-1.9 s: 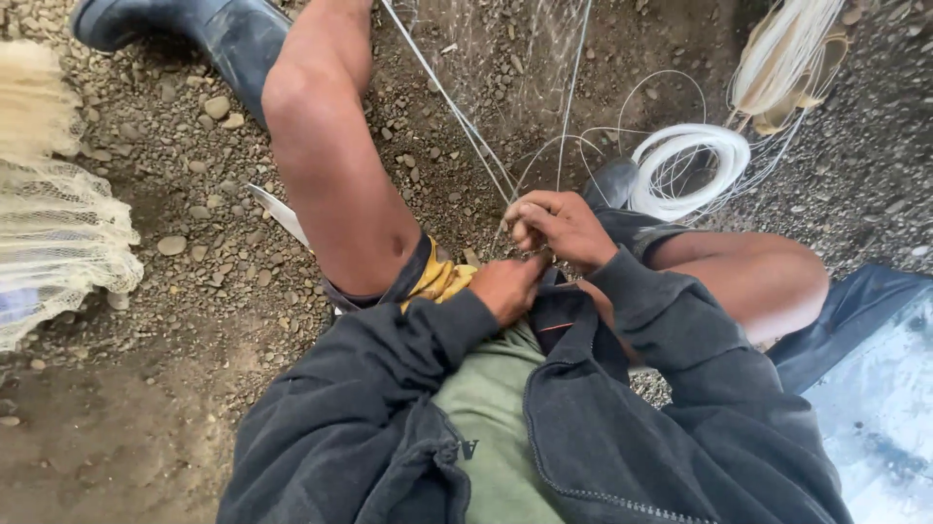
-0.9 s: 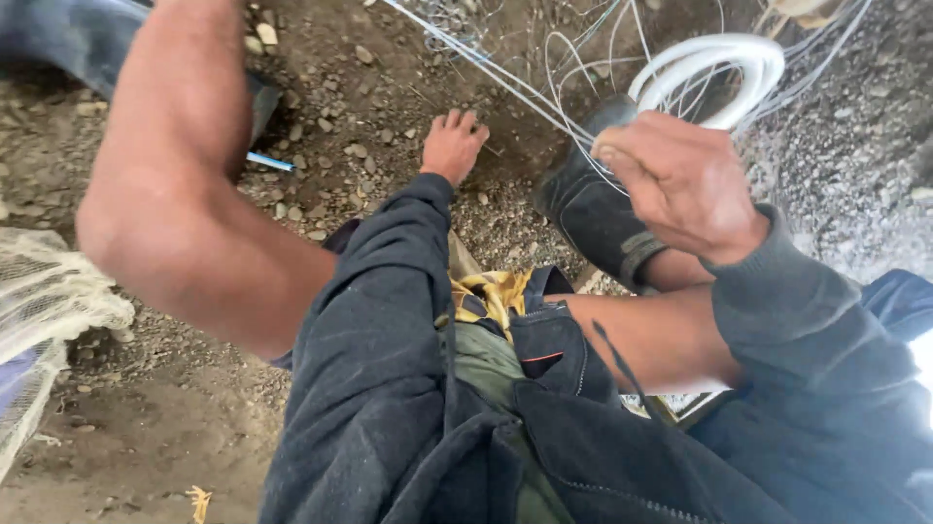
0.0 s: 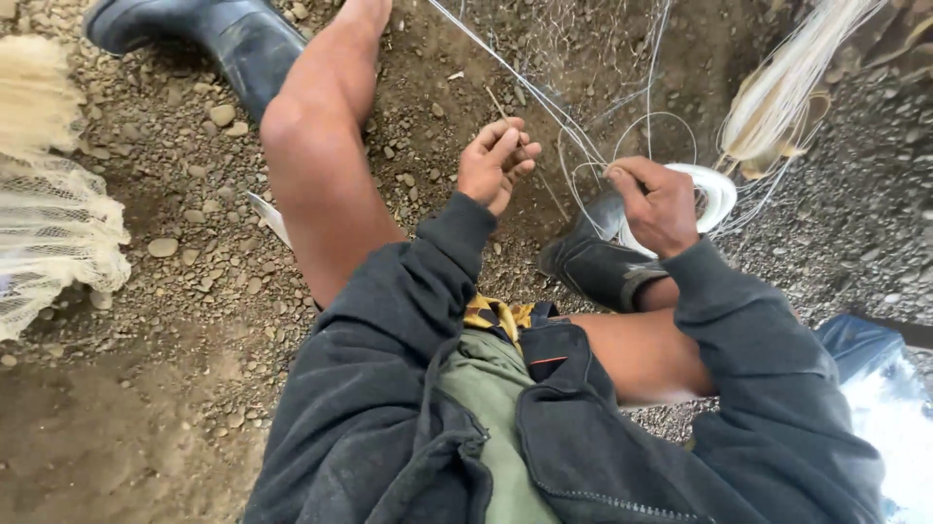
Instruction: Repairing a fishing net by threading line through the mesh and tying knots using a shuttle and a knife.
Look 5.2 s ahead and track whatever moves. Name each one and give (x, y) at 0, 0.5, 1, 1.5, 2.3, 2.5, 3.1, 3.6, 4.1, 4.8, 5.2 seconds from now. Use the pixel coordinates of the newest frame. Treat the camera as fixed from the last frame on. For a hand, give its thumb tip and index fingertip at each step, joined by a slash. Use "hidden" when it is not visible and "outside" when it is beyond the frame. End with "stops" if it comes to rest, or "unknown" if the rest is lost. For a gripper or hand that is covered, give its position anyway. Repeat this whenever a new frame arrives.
blue netting shuttle: (307, 163) (307, 163) (307, 163) (307, 163) (307, 163) (307, 163) (307, 163) (307, 163) (307, 163) (290, 157) (306, 163)
thin wooden stick: (506, 116) (544, 120) (544, 110) (544, 114) (506, 127) (473, 181) (486, 220) stops
fishing net with white edge lines: (528, 86) (522, 102) (522, 99) (526, 103) (569, 125) (582, 132) (562, 137) (541, 100) (550, 48) (542, 66) (503, 55)
left hand: (511, 130)/(519, 122) (536, 117)/(539, 108) (534, 115)/(539, 102) (532, 113)/(537, 102) (511, 148)/(515, 138) (486, 198)/(474, 187) (632, 282)/(643, 262) (635, 264)/(651, 232) (252, 227)/(253, 217) (312, 120)/(307, 144) (230, 146)/(222, 157)
right hand: (615, 170)/(607, 169) (610, 182)/(598, 186) (611, 189)/(605, 185) (614, 198)/(607, 195) (634, 191)/(628, 186) (641, 184)/(638, 181) (627, 195)/(613, 199) (626, 182)/(622, 162) (637, 141)/(629, 141) (616, 184)/(609, 169) (591, 179)/(581, 187)

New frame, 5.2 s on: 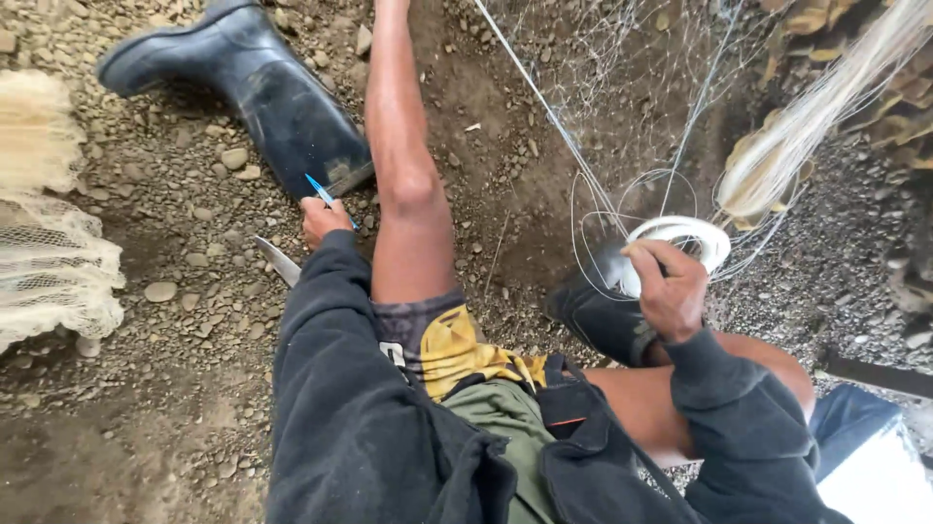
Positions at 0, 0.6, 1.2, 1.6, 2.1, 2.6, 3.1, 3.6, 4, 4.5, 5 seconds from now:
blue netting shuttle: (328, 199) (316, 201) (558, 280) (608, 249) (600, 268) (624, 303) (570, 280) (527, 249) (612, 292) (627, 399) outside
fishing net with white edge lines: (555, 121) (572, 151) (546, 157) (540, 153) (575, 174) (580, 176) (577, 180) (579, 184) (552, 179) (554, 191) (556, 189)
left hand: (258, 184)/(248, 194) (325, 210)/(310, 186) (543, 264)/(557, 252) (590, 238)/(604, 230) (529, 223)/(541, 211) (555, 244)/(568, 242) (503, 233)/(515, 215) (503, 228)/(506, 215) (582, 267)/(589, 241) (582, 374)/(600, 362) outside
right hand: (636, 245)/(625, 252) (641, 263)/(629, 269) (603, 263)/(590, 267) (599, 268)/(587, 269) (605, 262)/(600, 263) (610, 261)/(600, 266) (617, 251)/(601, 258) (617, 256)/(599, 261) (594, 275)/(581, 280) (589, 281)/(576, 286) (595, 269)/(580, 273)

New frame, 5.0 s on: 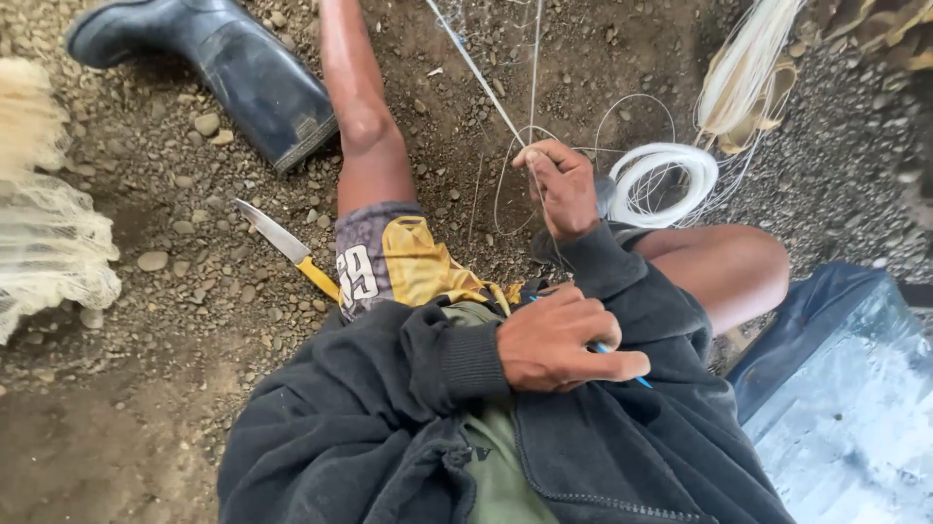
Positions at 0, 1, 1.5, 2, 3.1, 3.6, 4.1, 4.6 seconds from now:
blue netting shuttle: (595, 346) (421, 136) (477, 139) (442, 176) (446, 160) (501, 255) (432, 243) (498, 273)
fishing net with white edge lines: (478, 74) (450, 77) (436, 79) (452, 80) (461, 83) (457, 82) (457, 92) (449, 93)
left hand: (615, 360)/(648, 360) (447, 125)/(462, 100) (486, 138)/(496, 136) (466, 178)/(475, 167) (491, 182)/(496, 186) (509, 284)/(525, 279) (445, 241)/(449, 223) (508, 264)/(507, 227)
right hand: (532, 156)/(518, 162) (516, 172)/(503, 173) (500, 182)/(491, 184) (505, 176)/(494, 184) (514, 173)/(502, 180) (508, 179)/(499, 183) (505, 186)/(496, 189) (497, 199)/(490, 194)

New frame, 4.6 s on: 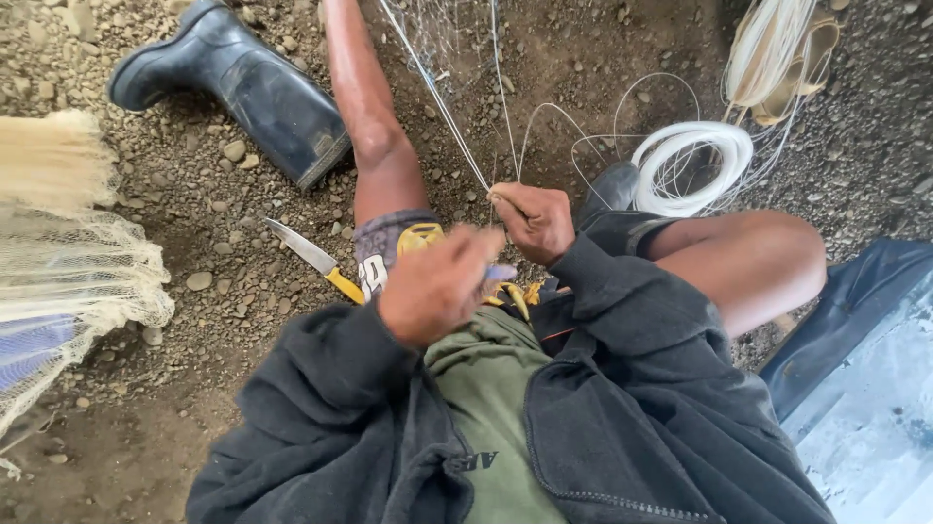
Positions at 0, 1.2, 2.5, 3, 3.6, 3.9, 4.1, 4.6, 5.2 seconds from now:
blue netting shuttle: (493, 272) (440, 185) (529, 367) (440, 170) (439, 144) (442, 193) (439, 186) (454, 180) (545, 366)
fishing net with white edge lines: (437, 95) (444, 100) (444, 102) (447, 92) (436, 95) (447, 100) (449, 104) (461, 102) (451, 107)
left hand: (502, 262)/(500, 226) (461, 188)/(475, 171) (533, 374)/(547, 369) (439, 173)/(443, 164) (430, 145)/(441, 139) (463, 197)/(470, 182) (463, 186)/(471, 190) (495, 214)/(498, 211) (548, 384)/(574, 371)
right hand: (494, 197)/(487, 192) (501, 203)/(494, 204) (503, 204)/(494, 202) (507, 198)/(500, 193) (507, 202)/(498, 201) (508, 202)/(498, 204) (507, 202)/(499, 206) (525, 194)/(512, 202) (507, 205)/(498, 206)

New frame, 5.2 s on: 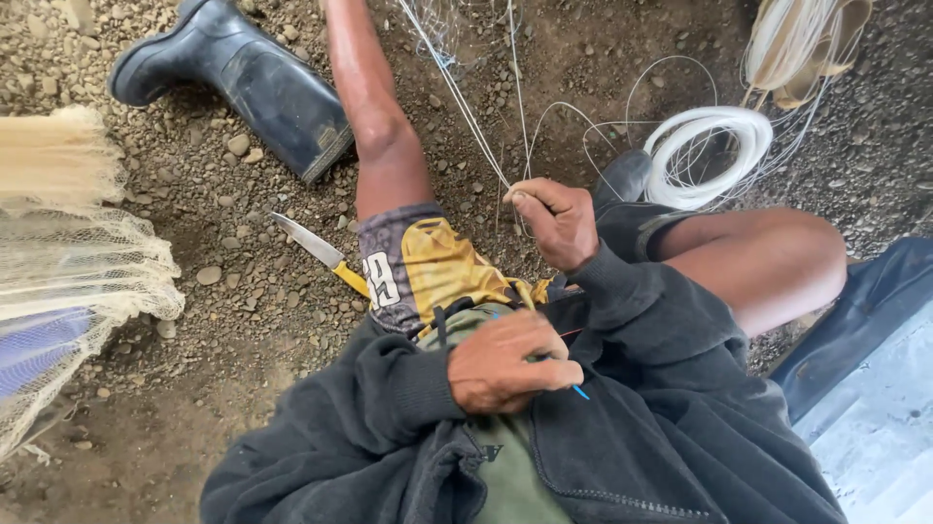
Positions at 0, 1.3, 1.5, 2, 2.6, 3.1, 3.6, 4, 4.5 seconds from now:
blue netting shuttle: (554, 367) (490, 152) (473, 144) (438, 174) (511, 250) (600, 393) (536, 377) (467, 256) (435, 229)
left hand: (557, 386)/(584, 372) (498, 144)/(497, 141) (479, 142)/(494, 139) (474, 181)/(476, 182) (545, 296)/(545, 289) (600, 396)/(632, 399) (536, 392)/(568, 377) (484, 252)/(486, 237) (464, 226)/(480, 220)
right hand: (516, 197)/(507, 198) (511, 208)/(503, 198) (511, 205)/(502, 197) (513, 202)/(500, 201) (517, 209)/(508, 201) (517, 208)/(511, 198) (534, 198)/(522, 192) (527, 193)/(521, 187) (540, 192)/(534, 197)

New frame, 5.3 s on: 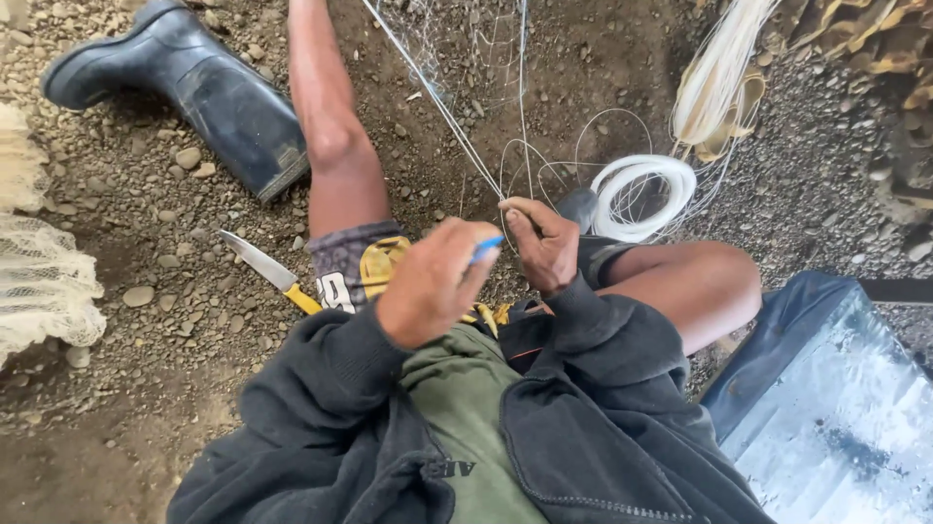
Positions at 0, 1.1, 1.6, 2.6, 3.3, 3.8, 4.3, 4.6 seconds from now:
blue netting shuttle: (478, 252) (457, 214) (514, 216) (476, 234) (509, 207) (512, 212) (381, 258) (343, 251)
fishing net with white edge lines: (437, 100) (440, 95) (447, 90) (454, 86) (451, 82) (432, 81) (455, 109) (444, 115)
left hand: (494, 255)/(503, 240) (462, 211)/(490, 206) (518, 217)/(522, 206) (474, 238)/(490, 220) (506, 207)/(511, 200) (517, 210)/(524, 203) (351, 256)/(362, 246) (307, 241)/(321, 225)
right hand: (511, 213)/(502, 207) (550, 202)/(511, 189) (568, 187)/(514, 180) (549, 199)/(513, 184) (566, 190)/(522, 174) (542, 194)/(513, 175) (523, 215)/(510, 187) (511, 223)/(498, 197)

